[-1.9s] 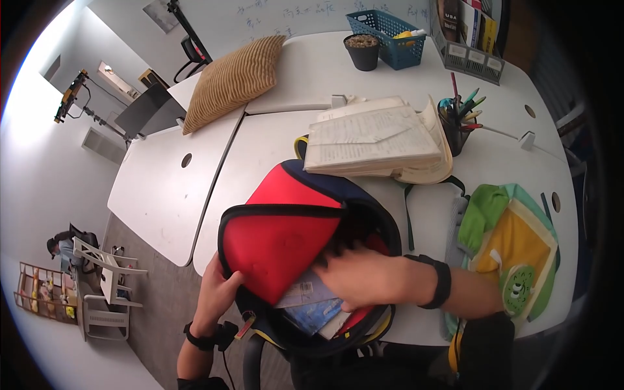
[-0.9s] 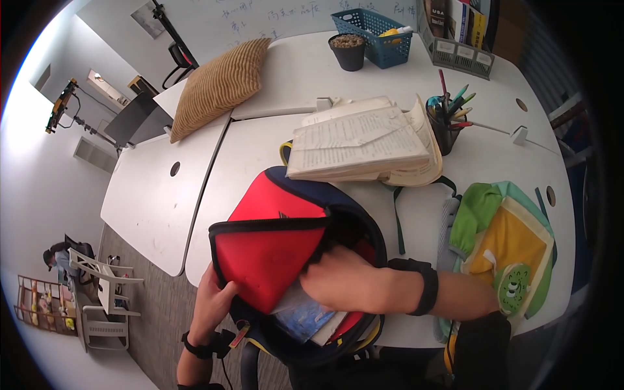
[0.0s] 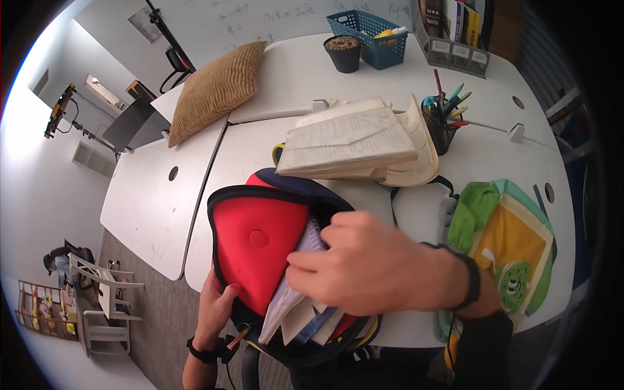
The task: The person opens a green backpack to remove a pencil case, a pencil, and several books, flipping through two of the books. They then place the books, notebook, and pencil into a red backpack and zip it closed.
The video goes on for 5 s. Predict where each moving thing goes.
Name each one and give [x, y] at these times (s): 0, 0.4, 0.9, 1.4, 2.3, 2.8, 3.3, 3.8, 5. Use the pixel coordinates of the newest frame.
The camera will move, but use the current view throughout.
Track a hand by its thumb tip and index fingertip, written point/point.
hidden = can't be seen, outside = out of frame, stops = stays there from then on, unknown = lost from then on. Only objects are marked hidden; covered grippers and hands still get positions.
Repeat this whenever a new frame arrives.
red guitar-pattern backpack: [278, 253] [295, 275] [298, 258] [306, 255] stops
purple spiral notebook: [295, 285] [323, 176] [396, 4] [408, 114] [342, 110] [302, 109] [294, 108] [296, 115] [319, 149]
left hand: [238, 287]/[233, 256] [245, 296]/[235, 263] [256, 375]/[279, 333] [367, 155]/[321, 80] [297, 137]/[290, 112] [224, 105]/[255, 92] [220, 103]/[243, 91] [214, 98]/[232, 90] [243, 111]/[261, 102]
right hand: [326, 281]/[317, 273] [391, 125]/[383, 122] [494, 49]/[471, 45] [490, 118]/[479, 104] [458, 87]/[443, 114] [424, 112]/[386, 116] [378, 127]/[379, 128] [366, 159]/[399, 151] [377, 108]/[384, 99]

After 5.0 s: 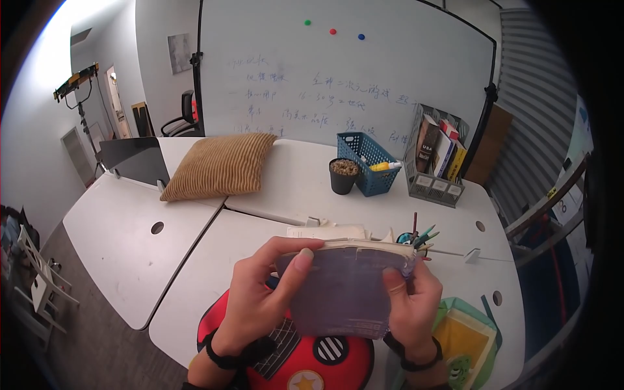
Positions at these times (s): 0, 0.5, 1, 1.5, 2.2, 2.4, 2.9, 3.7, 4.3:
purple spiral notebook: [343, 290] [350, 290] [359, 287] [405, 273] [377, 308] [371, 320] [367, 328] [375, 309] [376, 317]
left hand: [305, 255]/[311, 246] [286, 251]/[311, 249] [309, 288]/[321, 263] [269, 256]/[284, 274] [331, 306]/[341, 290] [326, 332]/[337, 304] [315, 345]/[321, 324] [310, 307]/[309, 302] [292, 287]/[290, 303]
right hand: [382, 271]/[385, 261] [404, 261]/[398, 241] [426, 259]/[412, 245] [466, 237]/[454, 227] [433, 273]/[444, 253] [426, 279]/[431, 256] [423, 283]/[424, 262] [420, 280]/[437, 259] [425, 316]/[438, 282]

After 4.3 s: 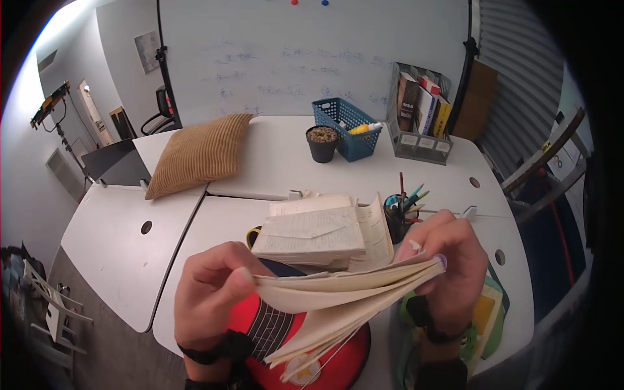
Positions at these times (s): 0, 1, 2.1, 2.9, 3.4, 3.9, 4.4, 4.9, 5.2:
red guitar-pattern backpack: [288, 331] [288, 331] [288, 331] [288, 331] [288, 331] [288, 331] [288, 331] [280, 333] [254, 327]
purple spiral notebook: [346, 297] [352, 247] [317, 248] [321, 245] [321, 243] [341, 201] [349, 201] stops
left hand: [248, 270]/[253, 286] [213, 230]/[236, 239] [219, 249]/[250, 230] [237, 251]/[261, 229] [262, 256]/[266, 224] [281, 263]/[263, 213] [292, 305]/[287, 270] outside/[291, 359] [174, 330]/[183, 322]
right hand: [406, 293]/[422, 250] [439, 168]/[414, 161] [409, 229]/[369, 221] [412, 223]/[380, 241] [416, 219]/[390, 235] [424, 200]/[409, 193] [399, 241]/[400, 224] [417, 260]/[419, 243] [359, 364]/[362, 349]

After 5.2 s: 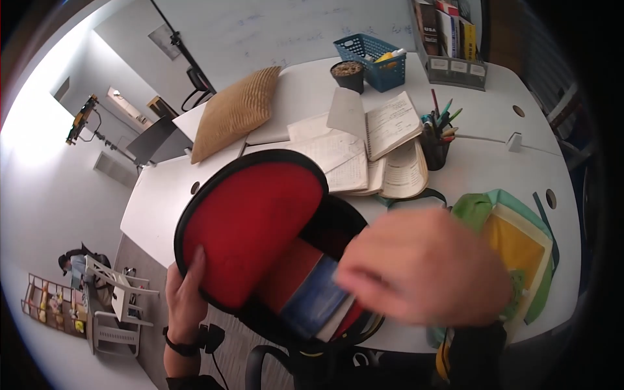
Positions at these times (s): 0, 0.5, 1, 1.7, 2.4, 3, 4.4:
red guitar-pattern backpack: [283, 258] [279, 278] [277, 273] [262, 248] [275, 236] [282, 235] [325, 241]
orange and blue book: [304, 288] [308, 294] [307, 302] [300, 269] [300, 250] [328, 240] [463, 85]
textbook with clear plastic cover: [337, 318] [337, 318] [340, 318] hidden hidden hidden [566, 186]
left hand: [194, 256]/[205, 250] [211, 273]/[230, 274] [215, 274]/[226, 284] [214, 265]/[220, 272] [222, 245]/[226, 245] [230, 248]/[233, 251] [414, 206]/[384, 92]
right hand: [352, 287]/[358, 267] [317, 292]/[320, 258] [307, 291]/[302, 269] [343, 204]/[346, 190] [344, 202]/[355, 199] [387, 167]/[350, 179] [450, 187]/[475, 164]

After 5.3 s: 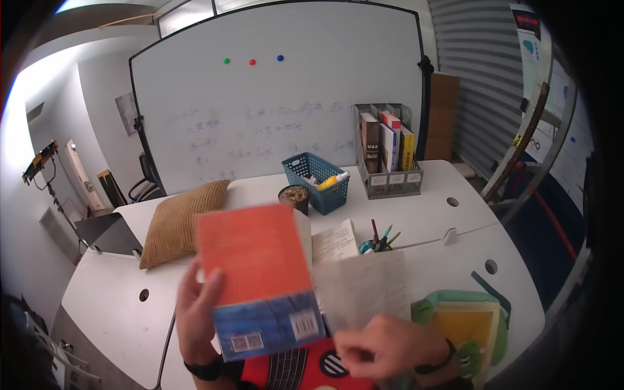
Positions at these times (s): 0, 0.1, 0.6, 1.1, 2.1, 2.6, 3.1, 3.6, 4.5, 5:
orange and blue book: [259, 281] [215, 261] [260, 298] [334, 307] [267, 307] [261, 311] [260, 313] [301, 251] [222, 300] [222, 300]
textbook with clear plastic cover: [363, 291] [356, 308] [379, 294] [379, 294] [379, 294] [379, 294] [379, 294] [379, 294] [354, 338] [389, 292]
left hand: [217, 269]/[217, 253] [172, 264]/[166, 249] [237, 313]/[237, 295] [221, 287]/[260, 281] [203, 278]/[237, 269] [192, 292]/[222, 269] [174, 299]/[207, 268] outside/[269, 289] [292, 319]/[283, 290] [331, 369]/[340, 324]
right hand: [350, 367]/[349, 361] outside/[332, 386] [359, 278]/[331, 268] [329, 300]/[320, 272] [346, 319]/[313, 302] [358, 321]/[325, 303] [354, 327]/[329, 309] [408, 285]/[394, 259] [352, 306]/[361, 294] [488, 248]/[480, 262]

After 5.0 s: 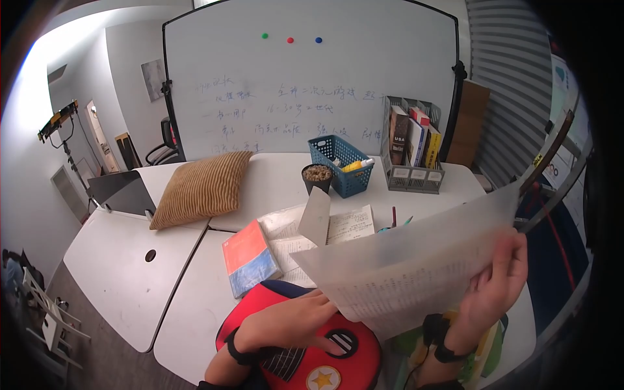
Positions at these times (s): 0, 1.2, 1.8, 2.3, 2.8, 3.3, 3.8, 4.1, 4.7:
textbook with clear plastic cover: [414, 268] [307, 194] [324, 210] [356, 248] [314, 206] [287, 229] [305, 246] [294, 289] [294, 281]
left hand: [339, 346]/[355, 301] [233, 232]/[258, 223] [287, 246]/[287, 236] [285, 245]/[252, 217] [294, 258]/[296, 252] [223, 265]/[258, 236] [289, 279]/[306, 311] [245, 318]/[280, 315] [301, 348]/[296, 319]
right hand: [506, 240]/[497, 254] [390, 247]/[387, 227] [434, 220]/[419, 209] [445, 232]/[419, 226] [411, 287]/[395, 231] [354, 326]/[356, 235] [358, 346]/[308, 324] [403, 290]/[340, 287] [362, 250]/[335, 259]

